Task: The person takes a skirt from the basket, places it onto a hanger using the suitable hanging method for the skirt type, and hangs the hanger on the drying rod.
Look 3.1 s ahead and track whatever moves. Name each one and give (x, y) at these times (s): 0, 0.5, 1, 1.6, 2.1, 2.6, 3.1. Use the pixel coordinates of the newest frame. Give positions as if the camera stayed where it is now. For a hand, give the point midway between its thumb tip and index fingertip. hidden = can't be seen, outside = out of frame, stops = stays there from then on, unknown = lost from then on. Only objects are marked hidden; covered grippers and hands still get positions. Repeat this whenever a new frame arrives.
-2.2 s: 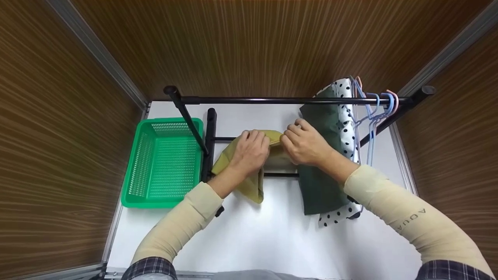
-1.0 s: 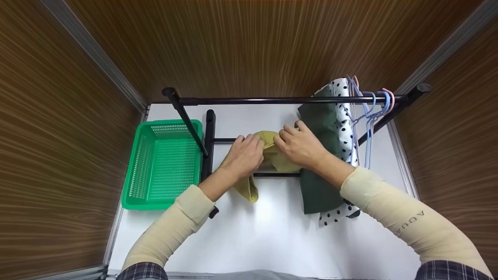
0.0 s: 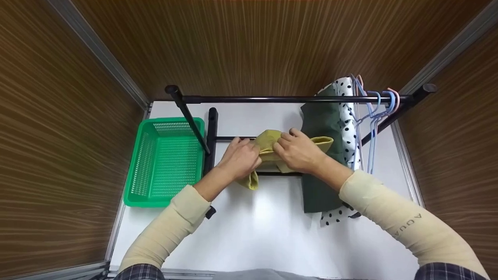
mustard yellow skirt: (269, 156) (268, 154) (270, 153) (277, 169) (279, 169) (275, 166) hidden
left hand: (260, 154) (257, 158) (249, 142) (269, 142) (277, 138) (272, 138) unknown

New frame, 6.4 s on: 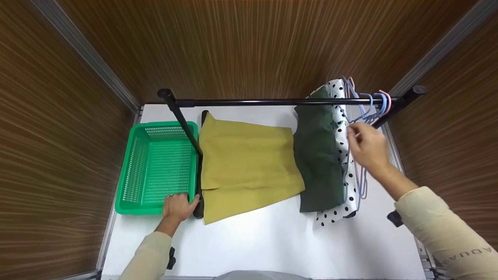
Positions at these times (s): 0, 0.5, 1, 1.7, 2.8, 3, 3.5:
light blue wire hanger: (366, 136) (366, 139) (377, 141) (382, 151) (276, 182) (275, 156) (296, 149)

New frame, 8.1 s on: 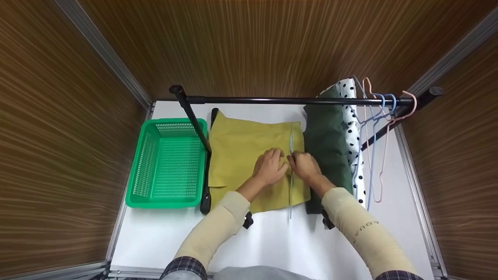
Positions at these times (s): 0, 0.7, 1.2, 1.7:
right hand: (296, 157) (307, 160) (304, 163) (297, 160)

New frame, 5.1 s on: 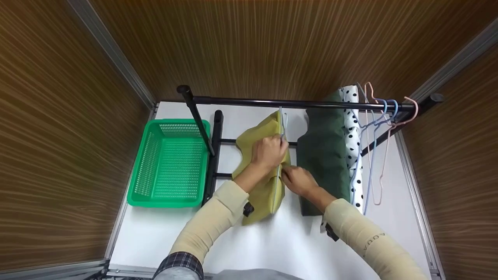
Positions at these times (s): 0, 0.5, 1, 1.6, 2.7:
mustard yellow skirt: hidden (264, 168) (269, 162) (288, 152) (309, 165)
light blue wire hanger: hidden (279, 156) (290, 153) (304, 144) (338, 150)

